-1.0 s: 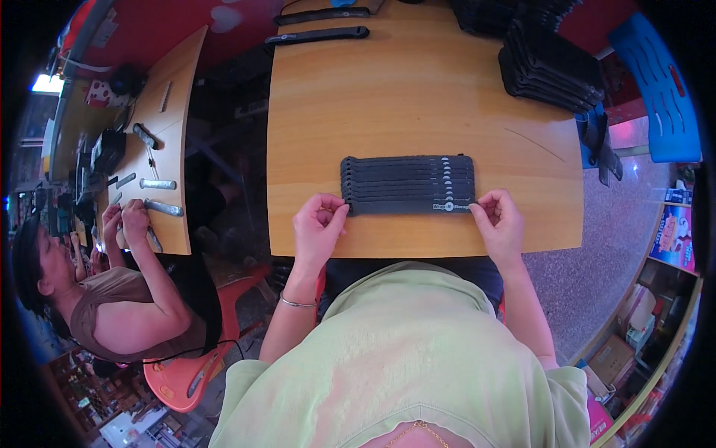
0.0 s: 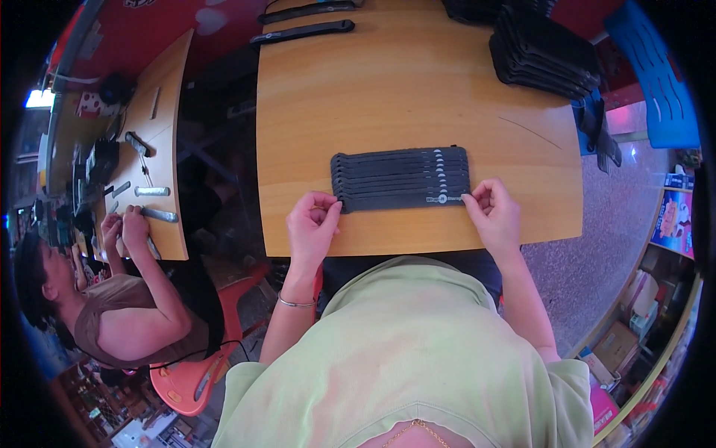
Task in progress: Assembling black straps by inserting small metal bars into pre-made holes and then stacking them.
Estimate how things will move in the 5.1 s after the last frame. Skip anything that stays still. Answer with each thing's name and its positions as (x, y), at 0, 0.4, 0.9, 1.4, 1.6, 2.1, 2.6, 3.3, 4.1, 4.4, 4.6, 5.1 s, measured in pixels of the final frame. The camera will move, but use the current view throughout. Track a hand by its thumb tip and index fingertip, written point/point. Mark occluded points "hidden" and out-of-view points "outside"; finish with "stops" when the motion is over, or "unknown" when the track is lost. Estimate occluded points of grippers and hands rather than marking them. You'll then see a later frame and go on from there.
left hand: (342, 202)/(338, 200) (341, 201)/(337, 200) (341, 201)/(337, 200) (341, 202)/(337, 201) (340, 201)/(337, 200) (346, 189)/(338, 173) unknown
right hand: (469, 194)/(481, 193) (467, 191)/(480, 191) (467, 190)/(480, 190) (466, 191)/(479, 190) (465, 192)/(480, 188) (468, 184)/(479, 161) (403, 191)/(411, 143) (424, 196)/(432, 147) (489, 168)/(476, 152) (490, 169)/(475, 154) (490, 169)/(474, 154) (491, 174)/(473, 160)

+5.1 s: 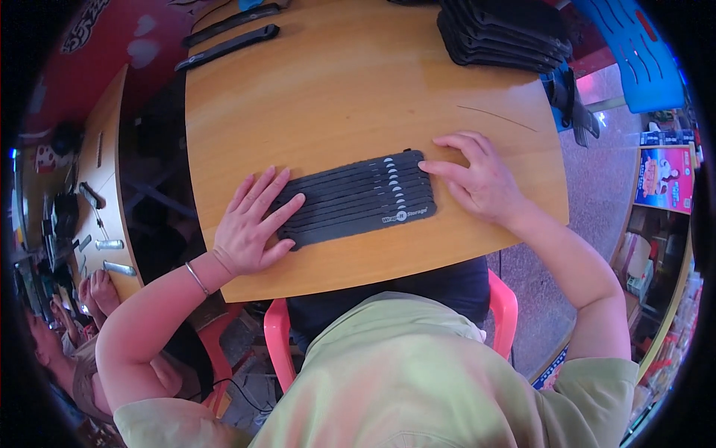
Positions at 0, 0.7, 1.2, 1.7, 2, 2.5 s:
right hand: (458, 175)/(434, 164) (458, 184)/(434, 176) (459, 185)/(434, 176) (455, 191)/(431, 174) (433, 165)/(436, 131) (349, 224)/(349, 163)

